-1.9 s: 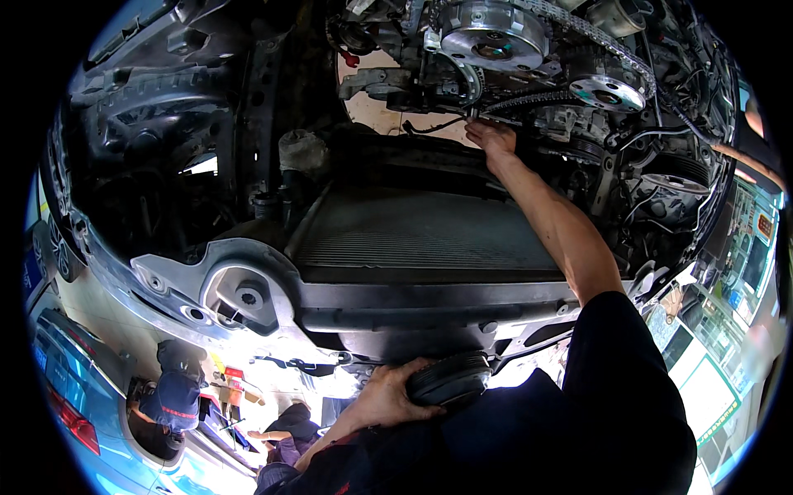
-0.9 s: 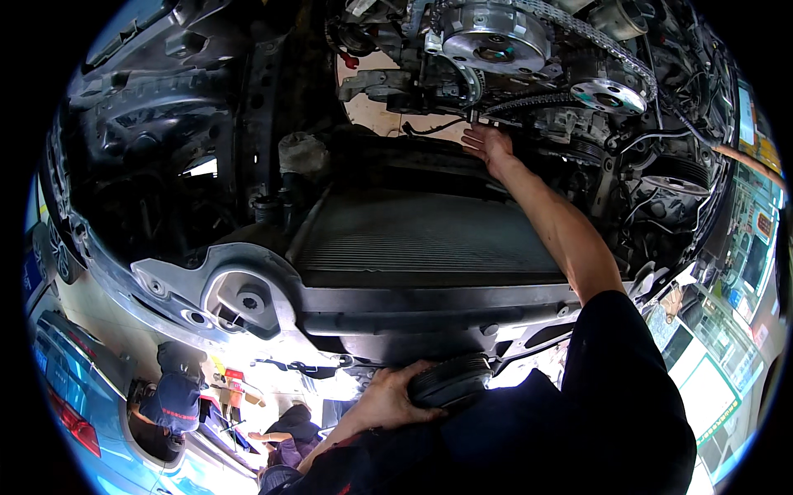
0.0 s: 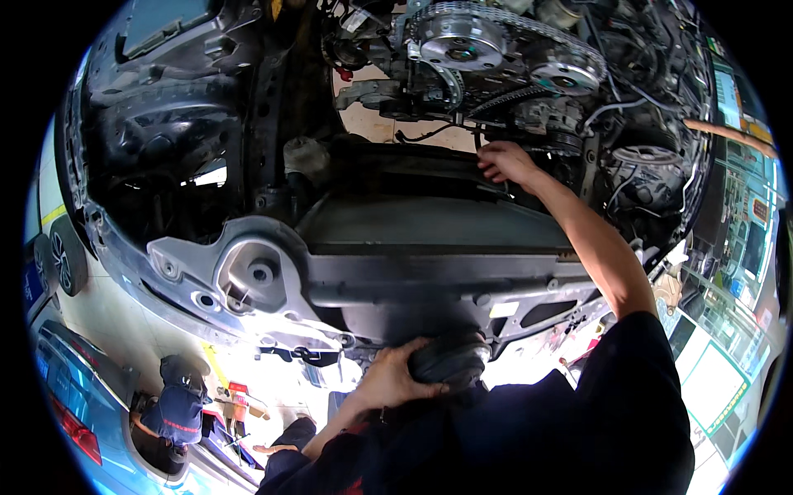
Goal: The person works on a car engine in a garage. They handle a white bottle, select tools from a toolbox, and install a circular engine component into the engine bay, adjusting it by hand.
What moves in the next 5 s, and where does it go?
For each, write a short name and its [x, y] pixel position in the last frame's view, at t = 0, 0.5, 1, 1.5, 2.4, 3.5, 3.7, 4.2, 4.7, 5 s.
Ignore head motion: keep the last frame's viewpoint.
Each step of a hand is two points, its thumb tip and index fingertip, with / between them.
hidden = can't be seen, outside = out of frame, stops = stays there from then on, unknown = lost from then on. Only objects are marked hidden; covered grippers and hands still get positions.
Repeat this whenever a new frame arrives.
black round crankshaft pulley: [449, 363] [446, 358] [485, 357] [538, 238] [458, 149] [452, 148] [450, 146] [453, 146] [441, 147] [444, 147]
left hand: [443, 389]/[429, 341] [440, 378]/[431, 330] [471, 389]/[459, 325] [501, 270]/[547, 229] [439, 162]/[430, 140] [426, 155]/[427, 129] [428, 154]/[427, 127] [426, 153]/[424, 126] [432, 159]/[413, 141] [442, 159]/[424, 139]
right hand: [481, 151]/[480, 152] [517, 347]/[515, 328] [542, 376]/[508, 320] [590, 187]/[531, 191] [487, 127]/[466, 130] [480, 130]/[465, 135] [481, 129]/[465, 133] [479, 126]/[465, 132] [473, 128]/[468, 142] [471, 131]/[475, 148]

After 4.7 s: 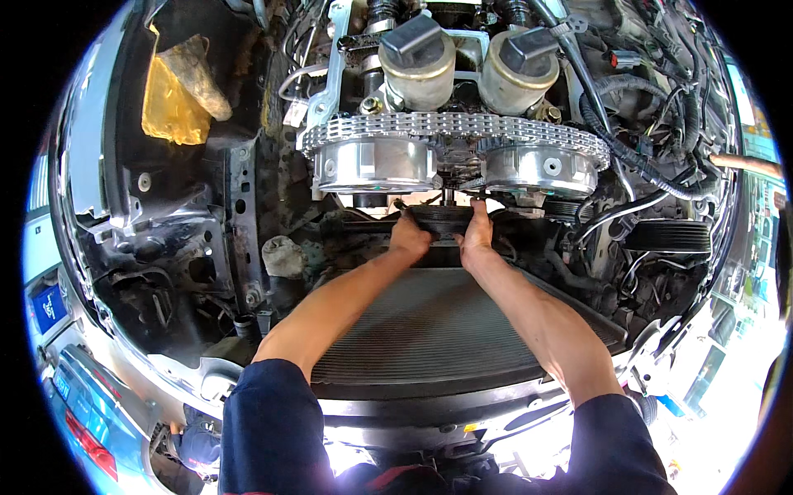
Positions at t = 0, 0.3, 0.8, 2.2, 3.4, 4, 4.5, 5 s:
black round crankshaft pulley: [442, 220] [445, 220] [452, 222] [459, 213] hidden hidden hidden hidden
left hand: [432, 235]/[413, 214] [443, 234]/[425, 211] [439, 218]/[446, 216] [471, 209]/[445, 205] outside/[521, 490] [549, 476]/[553, 471] [549, 470]/[551, 461] [548, 473]/[542, 471]
right hand: [474, 198]/[473, 209] [473, 201]/[481, 216] [484, 202]/[469, 203] [499, 190]/[471, 198] outside/[517, 494] outside outside outside

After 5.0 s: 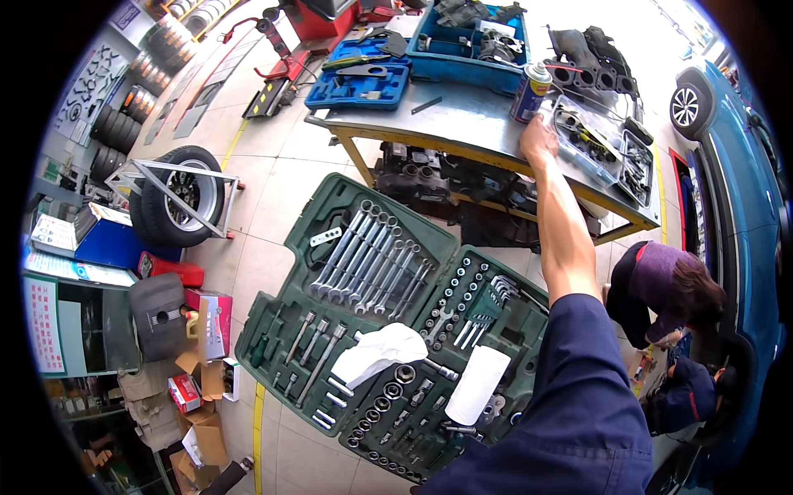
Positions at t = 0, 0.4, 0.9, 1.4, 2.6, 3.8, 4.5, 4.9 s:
large dark bolt with washer: [516, 161] [490, 188] outside outside hidden hidden hidden hidden
right hand: [534, 126]/[540, 122] [485, 201]/[491, 180] outside outside outside stops

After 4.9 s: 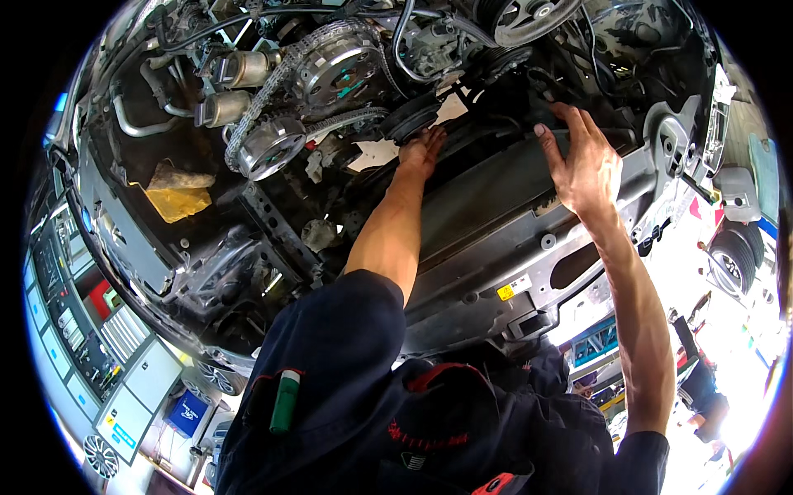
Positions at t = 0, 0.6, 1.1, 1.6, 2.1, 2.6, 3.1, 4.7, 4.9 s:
left hand: [425, 128]/[428, 127] [425, 132]/[420, 129] [428, 130]/[427, 130] [425, 128]/[423, 127] [424, 130]/[428, 132] [422, 128]/[425, 132] [433, 138]/[432, 141] [150, 171]/[147, 159] [150, 166]/[147, 156]
right hand: [543, 125]/[558, 109] [543, 126]/[557, 110] [543, 127]/[558, 114] [542, 127]/[556, 115] [542, 127]/[557, 117] [543, 127]/[558, 116] [542, 127]/[555, 118] [448, 125]/[442, 126] [446, 122]/[444, 130]

